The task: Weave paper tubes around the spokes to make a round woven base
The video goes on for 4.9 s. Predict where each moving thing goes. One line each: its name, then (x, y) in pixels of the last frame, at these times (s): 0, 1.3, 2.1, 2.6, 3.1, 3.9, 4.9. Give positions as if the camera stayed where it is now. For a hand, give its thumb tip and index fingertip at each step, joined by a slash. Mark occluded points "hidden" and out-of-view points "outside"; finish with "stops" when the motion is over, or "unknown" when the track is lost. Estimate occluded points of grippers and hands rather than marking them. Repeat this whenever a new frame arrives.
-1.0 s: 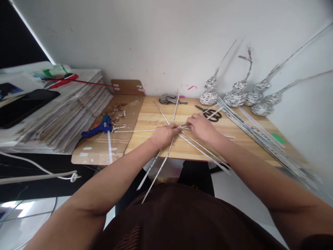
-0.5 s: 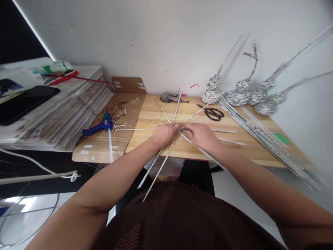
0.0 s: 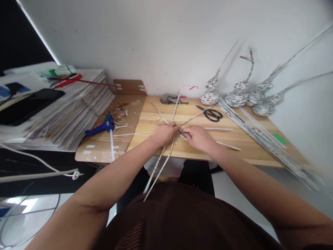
right hand: (184, 133)/(180, 135) (188, 126)/(181, 126) (189, 130)/(184, 132) (191, 129)/(189, 129) (192, 131)/(189, 131) (187, 124)/(185, 125) (191, 128)/(188, 128)

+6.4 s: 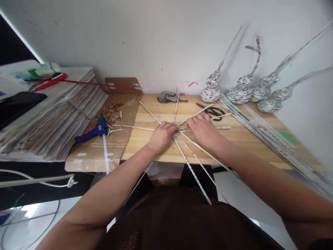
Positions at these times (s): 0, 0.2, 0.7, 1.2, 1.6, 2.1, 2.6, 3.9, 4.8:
left hand: (176, 132)/(179, 132) (176, 132)/(179, 131) (176, 132)/(179, 130) (176, 133)/(179, 132) (175, 133)/(178, 132) (175, 132)/(178, 130) (176, 134)/(178, 133) (174, 133)/(176, 131) (174, 132)/(173, 128)
right hand: (192, 126)/(189, 126) (191, 127)/(188, 128) (186, 132)/(187, 131) (189, 128)/(188, 130) (184, 129)/(185, 133) (183, 137)/(181, 137) (187, 139)/(182, 140) (189, 142)/(182, 138) (189, 142)/(181, 136)

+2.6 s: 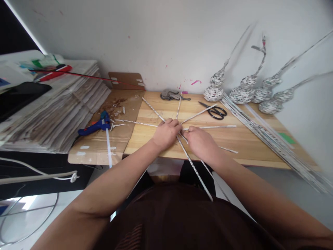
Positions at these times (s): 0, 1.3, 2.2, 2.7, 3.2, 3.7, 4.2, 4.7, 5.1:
left hand: (179, 131)/(181, 130) (177, 130)/(178, 128) (177, 129)/(176, 125) (177, 129)/(177, 127) (178, 132)/(182, 130) (177, 135)/(181, 129) (178, 135)/(182, 131) stops
right hand: (190, 137)/(185, 137) (192, 139)/(184, 135) (192, 140)/(184, 133) (191, 140)/(185, 133) (189, 139)/(187, 141) (191, 134)/(189, 134) (191, 136)/(189, 137) (188, 133)/(186, 132) (188, 127)/(184, 126)

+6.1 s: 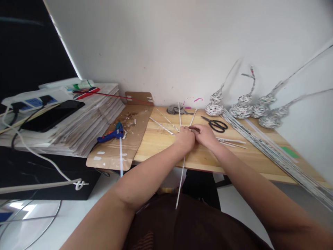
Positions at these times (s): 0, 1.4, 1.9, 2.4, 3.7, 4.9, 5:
round woven paper base with spokes: (188, 133) (184, 136) (184, 136) (186, 136) (181, 131) stops
left hand: (191, 136)/(191, 134) (187, 153)/(186, 152) (179, 134)/(179, 135) (184, 131)/(182, 132) (187, 123)/(182, 124) (183, 122)/(178, 124) (183, 122)/(177, 124)
right hand: (192, 130)/(187, 128) (190, 136)/(186, 134) (192, 136)/(188, 135) (192, 135)/(190, 136) (189, 138)/(189, 139) (184, 128)/(184, 125) (184, 128)/(184, 126)

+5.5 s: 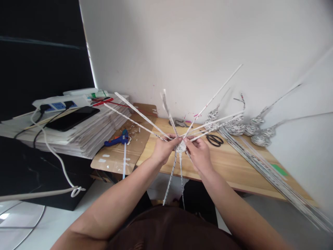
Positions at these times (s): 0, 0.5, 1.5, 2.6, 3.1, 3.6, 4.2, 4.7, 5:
round woven paper base with spokes: (182, 146) (184, 147) (181, 147) (181, 145) (181, 145) (183, 145) (181, 144) (191, 137) (188, 136)
left hand: (185, 138)/(179, 139) (187, 139)/(181, 141) (183, 139)/(181, 143) (184, 136)/(181, 139) (182, 138)/(180, 140) (184, 137)/(181, 140) (184, 136)/(182, 141) (178, 140)/(179, 156) (181, 134)/(179, 128)
right hand: (185, 138)/(187, 139) (187, 137)/(189, 138) (186, 140)/(189, 140) (185, 143)/(188, 145) (185, 141)/(188, 140) (186, 142)/(189, 139) (184, 141)/(184, 141) (195, 131)/(195, 133) (192, 131)/(192, 134)

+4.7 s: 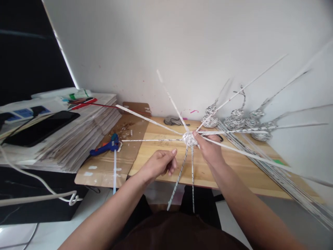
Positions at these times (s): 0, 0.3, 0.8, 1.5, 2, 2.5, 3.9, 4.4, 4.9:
round woven paper base with spokes: (189, 139) (186, 140) (187, 143) (189, 151) (187, 153) (184, 153) (183, 155) stops
left hand: (175, 145)/(177, 163) (177, 137)/(175, 131) (186, 146)/(186, 138) (195, 148)/(190, 139) (191, 148)/(184, 149) (187, 145)/(178, 149) (185, 146)/(178, 150) (187, 148)/(181, 151) (187, 148)/(181, 150)
right hand: (194, 132)/(193, 134) (190, 134)/(190, 136) (190, 139)/(189, 141) (188, 143)/(185, 144) (187, 143)/(190, 146) (184, 146)/(184, 146) (187, 148)/(186, 150) (186, 146)/(186, 147) (186, 151)/(185, 150)

